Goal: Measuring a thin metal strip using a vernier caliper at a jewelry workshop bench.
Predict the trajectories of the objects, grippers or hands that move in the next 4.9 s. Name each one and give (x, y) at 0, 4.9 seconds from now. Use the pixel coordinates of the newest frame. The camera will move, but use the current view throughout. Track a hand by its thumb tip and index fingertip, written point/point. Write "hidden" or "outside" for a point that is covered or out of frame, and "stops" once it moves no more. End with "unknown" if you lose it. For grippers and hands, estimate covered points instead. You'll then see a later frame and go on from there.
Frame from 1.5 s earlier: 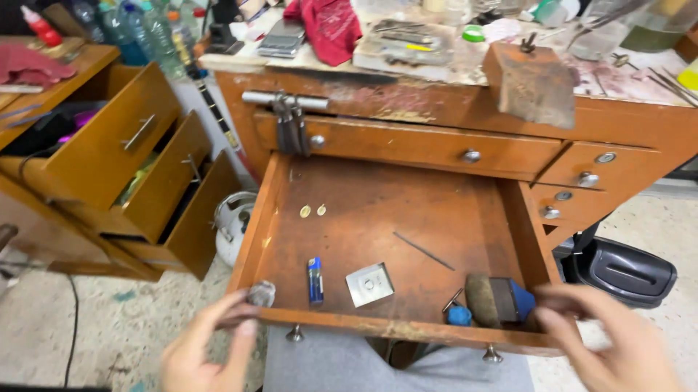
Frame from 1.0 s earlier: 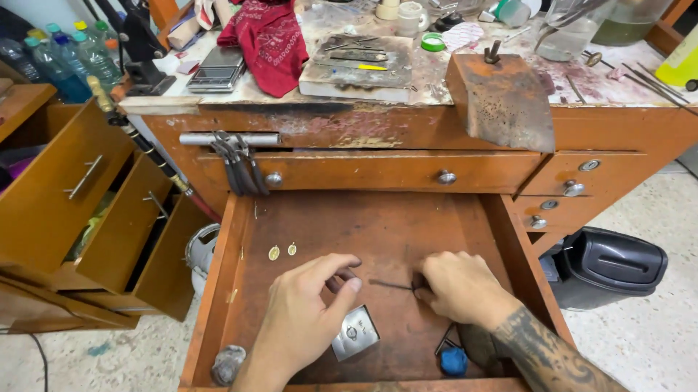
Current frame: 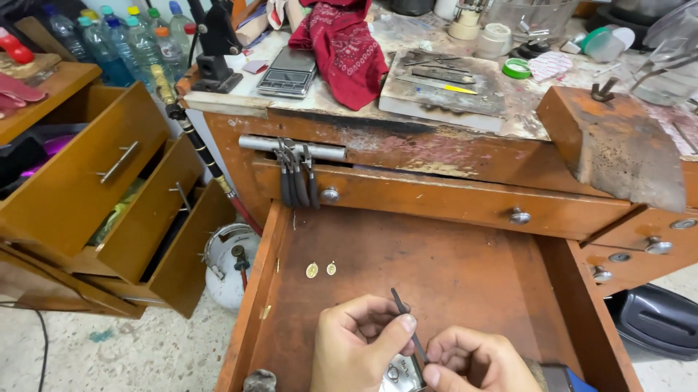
thin dark metal strip: (411, 330) (568, 366)
right hand: (422, 372)/(429, 369) outside

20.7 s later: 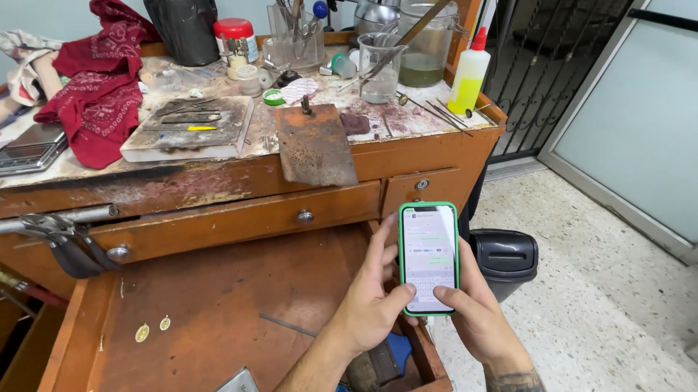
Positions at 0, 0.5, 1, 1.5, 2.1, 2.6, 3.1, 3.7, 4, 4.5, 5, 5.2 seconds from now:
smartphone in green case: (429, 259) (429, 262) (428, 262) (429, 262) (426, 269) (417, 280) (441, 260) stops
left hand: (414, 286)/(394, 212) (417, 289)/(394, 213) (417, 291)/(396, 212) (416, 290)/(395, 214) (396, 263)/(393, 222) (386, 244)/(378, 241) (411, 282)/(400, 226) (412, 296)/(402, 231) (418, 304)/(404, 230) (413, 300)/(405, 230) stops
right hand: (436, 286)/(439, 231) (438, 288)/(440, 233) (437, 289)/(437, 234) (447, 281)/(437, 237) (442, 296)/(437, 237) (429, 308)/(424, 241) (455, 288)/(469, 218) (465, 292)/(468, 216) stops

